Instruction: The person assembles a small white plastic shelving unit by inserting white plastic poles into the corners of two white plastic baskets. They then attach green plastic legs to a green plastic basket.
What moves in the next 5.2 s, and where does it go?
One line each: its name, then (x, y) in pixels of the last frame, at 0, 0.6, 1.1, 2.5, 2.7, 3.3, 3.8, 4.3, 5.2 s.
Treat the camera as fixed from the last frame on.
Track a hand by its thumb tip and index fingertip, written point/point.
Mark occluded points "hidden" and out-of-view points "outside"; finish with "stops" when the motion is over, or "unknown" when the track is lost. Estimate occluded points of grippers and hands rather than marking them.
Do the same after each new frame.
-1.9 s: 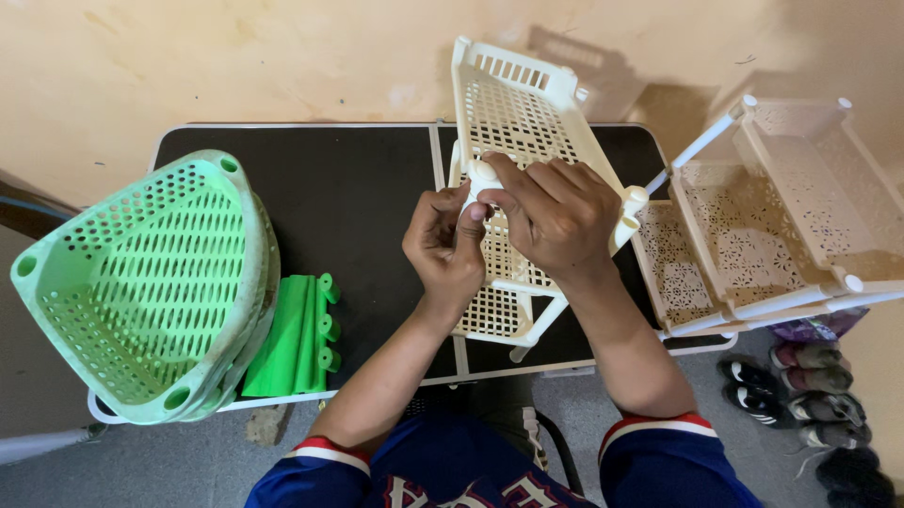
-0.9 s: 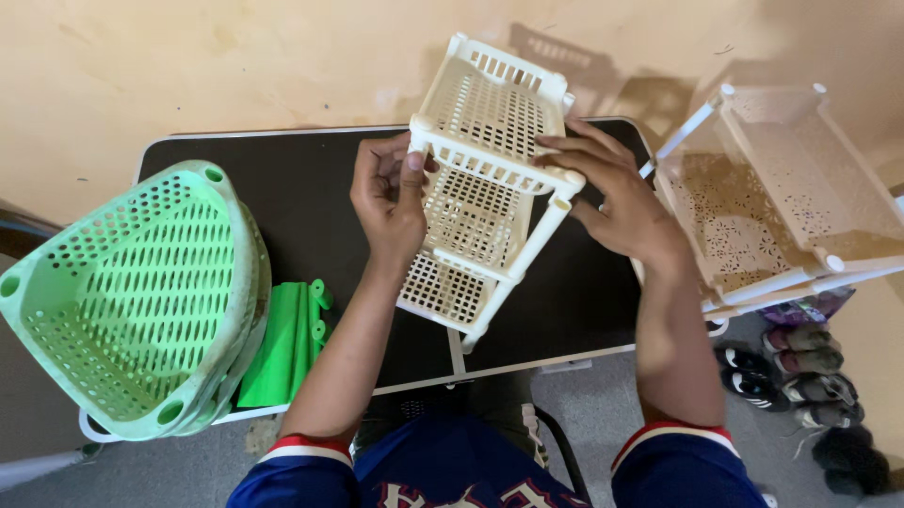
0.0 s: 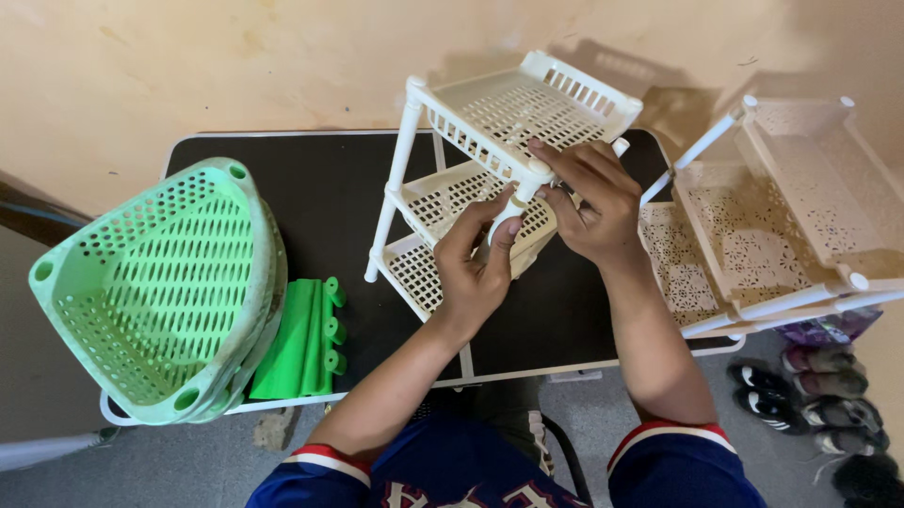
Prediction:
white three-tier plastic shelving unit: (492, 183) (513, 196) (513, 198) (529, 196) (530, 199) (505, 181) stops
left hand: (517, 220)/(510, 204) (503, 214)/(499, 184) (492, 207)/(487, 178) (414, 108)/(378, 67) (486, 170)/(485, 156) (500, 192)/(503, 179) (483, 192)/(488, 180) (490, 196)/(495, 187) (479, 195)/(483, 187)
right hand: (542, 188)/(538, 143) (519, 186)/(514, 152) (508, 188)/(506, 150) (583, 229)/(589, 205) (543, 228)/(562, 198) (539, 201)/(540, 193) (507, 166)/(510, 133) (498, 174)/(496, 139) (510, 174)/(485, 147)

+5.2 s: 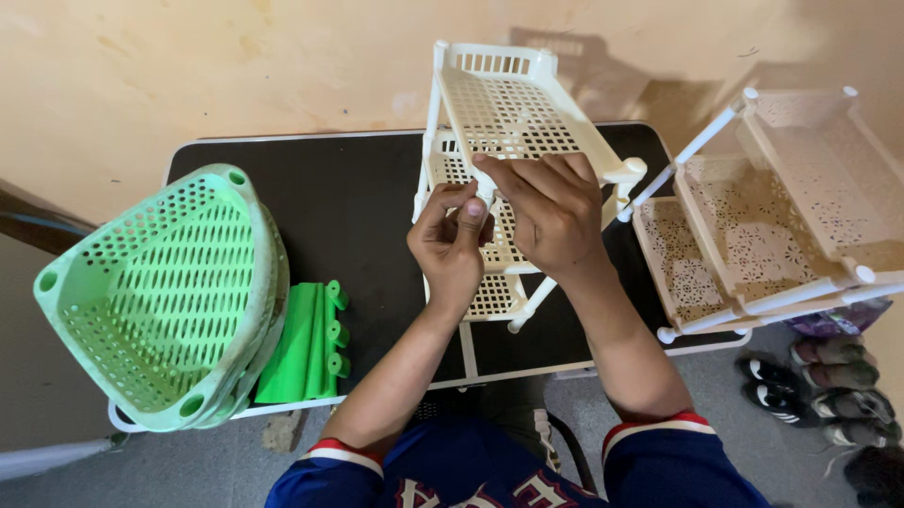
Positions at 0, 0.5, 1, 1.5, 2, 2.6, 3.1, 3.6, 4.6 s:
white three-tier plastic shelving unit: (508, 181) (505, 175) (470, 176) (492, 168) (525, 188) (525, 192) (514, 187) (516, 187) (502, 196)
left hand: (477, 199)/(481, 191) (467, 196)/(467, 189) (403, 165)/(407, 157) (435, 173)/(410, 154) (505, 207)/(503, 185) (504, 217)/(507, 204) (499, 206)/(500, 191) (489, 198)/(490, 184) (471, 235)/(499, 180)
right hand: (508, 178)/(481, 151) (513, 172)/(483, 143) (538, 209)/(529, 188) (495, 225)/(496, 211) (503, 239)/(510, 224) (533, 191)/(535, 169) (521, 184)/(513, 149) (506, 184)/(500, 151) (493, 205)/(529, 126)

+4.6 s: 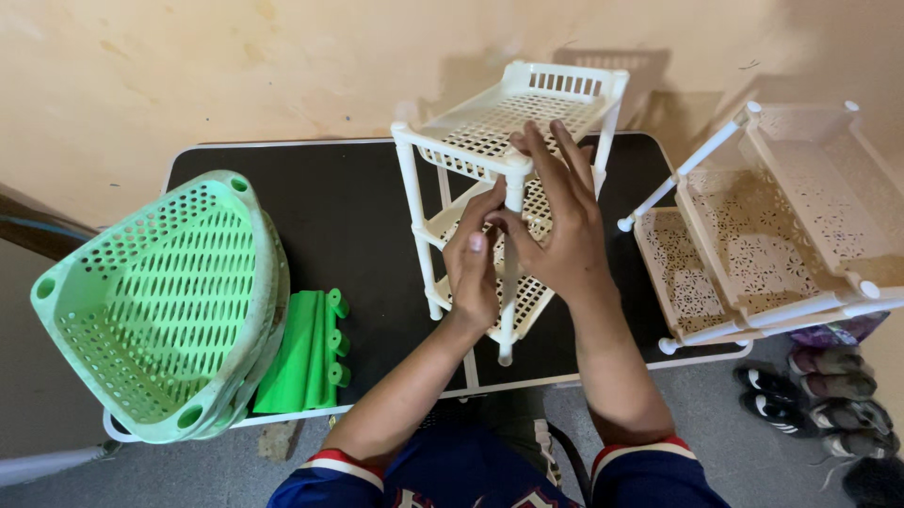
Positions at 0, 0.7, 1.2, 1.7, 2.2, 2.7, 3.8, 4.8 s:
white three-tier plastic shelving unit: (506, 198) (522, 184) (515, 181) (498, 192) (508, 196) (522, 211) (587, 209) (639, 232)
left hand: (475, 236)/(502, 182) (448, 204)/(439, 176) (502, 229)/(500, 201) (468, 178)/(451, 132) (486, 199)/(463, 146) (409, 160)/(385, 118) (519, 140)/(527, 126) (606, 155)/(614, 143)
right hand: (496, 207)/(533, 129) (535, 181)/(553, 126) (615, 167)/(647, 112) (589, 171)/(614, 129) (611, 165)/(630, 131) (683, 159)/(719, 123) (735, 271)/(758, 243) (769, 301)/(797, 289)

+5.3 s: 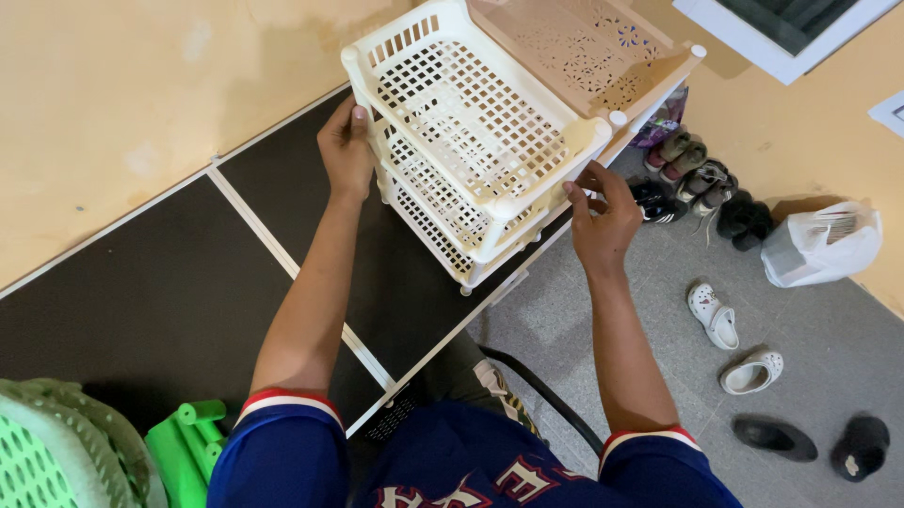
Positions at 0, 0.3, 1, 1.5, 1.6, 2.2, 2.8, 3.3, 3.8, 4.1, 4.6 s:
white three-tier plastic shelving unit: (466, 147) (466, 143) (466, 166) stops
green triangular plastic basket: (45, 463) (45, 463) (45, 463) (45, 463) (45, 463) (45, 463) (40, 480) (29, 491) (26, 491) (3, 498) outside
left hand: (362, 107)/(365, 91) (361, 106)/(364, 90) (357, 218)/(336, 177) (115, 437)/(63, 403) outside outside outside outside outside outside outside
right hand: (568, 182)/(586, 163) (570, 180)/(587, 169) (464, 311)/(455, 293) (224, 402)/(199, 388) (171, 447)/(136, 439) outside outside outside outside outside outside

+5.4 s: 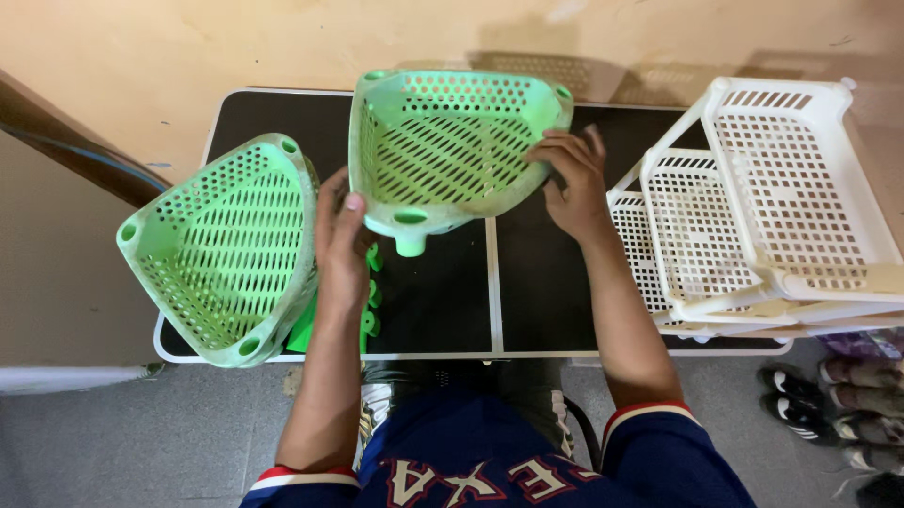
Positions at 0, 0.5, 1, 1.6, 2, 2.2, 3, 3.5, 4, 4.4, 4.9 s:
green triangular plastic basket: (455, 148) (511, 123) (494, 180) (495, 205) (485, 214) (485, 214) (485, 214) (485, 214) (485, 214) (485, 214) (489, 205)
short green plastic leg: (369, 326) (369, 326) (369, 326) (369, 326) (369, 326) (368, 327) (365, 330) (371, 311) (374, 268) (456, 248) (526, 271)
left hand: (357, 200)/(358, 170) (425, 218)/(395, 180) (474, 241)/(439, 206) (475, 255)/(447, 224) (468, 233)/(445, 199) (431, 222)/(419, 197) (339, 351)/(327, 317) (355, 339)/(339, 306) (355, 287)/(338, 268) (450, 262)/(442, 242) (482, 294)/(466, 279)
right hand: (547, 176)/(531, 154) (597, 154)/(575, 143) (535, 202)/(545, 189) (532, 224)/(553, 210) (542, 209)/(550, 195) (519, 202)/(520, 192) (352, 345)/(339, 324) (352, 306)/(349, 291) (368, 288)/(360, 275) (458, 265)/(450, 246) (514, 300)/(528, 260)

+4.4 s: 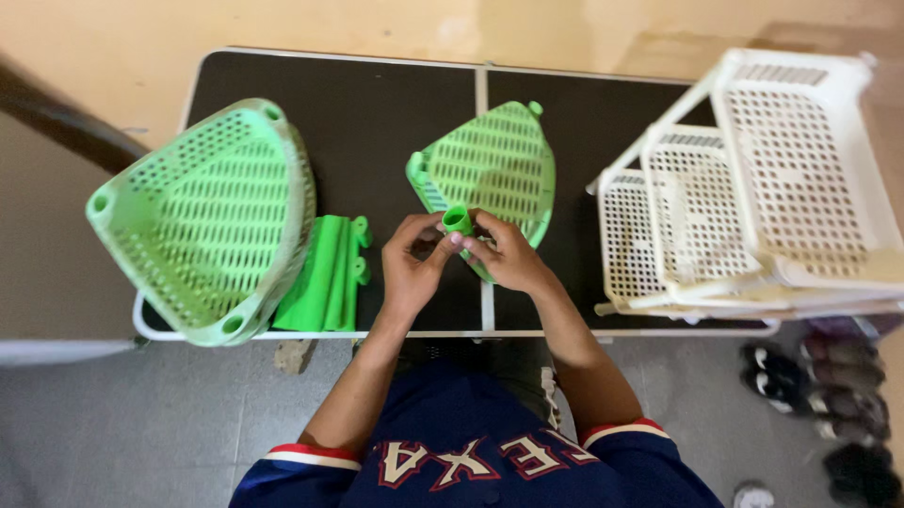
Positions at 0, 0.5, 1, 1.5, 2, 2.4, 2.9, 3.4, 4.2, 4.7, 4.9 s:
green triangular plastic basket: (487, 176) (493, 180) (481, 170) (483, 144) (486, 146) (488, 144) (490, 132) (477, 114) (482, 95) (453, 139) (453, 154)
short green plastic leg: (456, 223) (529, 245) (504, 234) (526, 181) (534, 188) (529, 197) (521, 207) (508, 216) (581, 208) (597, 149) (594, 113)
left hand: (457, 237)/(449, 216) (484, 271)/(467, 255) (469, 257)/(473, 253) (446, 201)/(449, 181) (465, 208)/(467, 187) (469, 211)/(468, 191) (478, 215)/(471, 190) (480, 219)/(463, 202) (524, 256)/(521, 225) (360, 171)/(400, 152) (386, 167)/(406, 156)
right hand: (463, 241)/(455, 220) (516, 277)/(532, 238) (492, 250)/(501, 217) (539, 176)/(538, 164) (538, 190)/(541, 164) (538, 200)/(536, 178) (525, 214)/(525, 189) (512, 217)/(517, 203) (498, 196)/(536, 117) (513, 217)/(518, 148) (524, 204)/(514, 157)

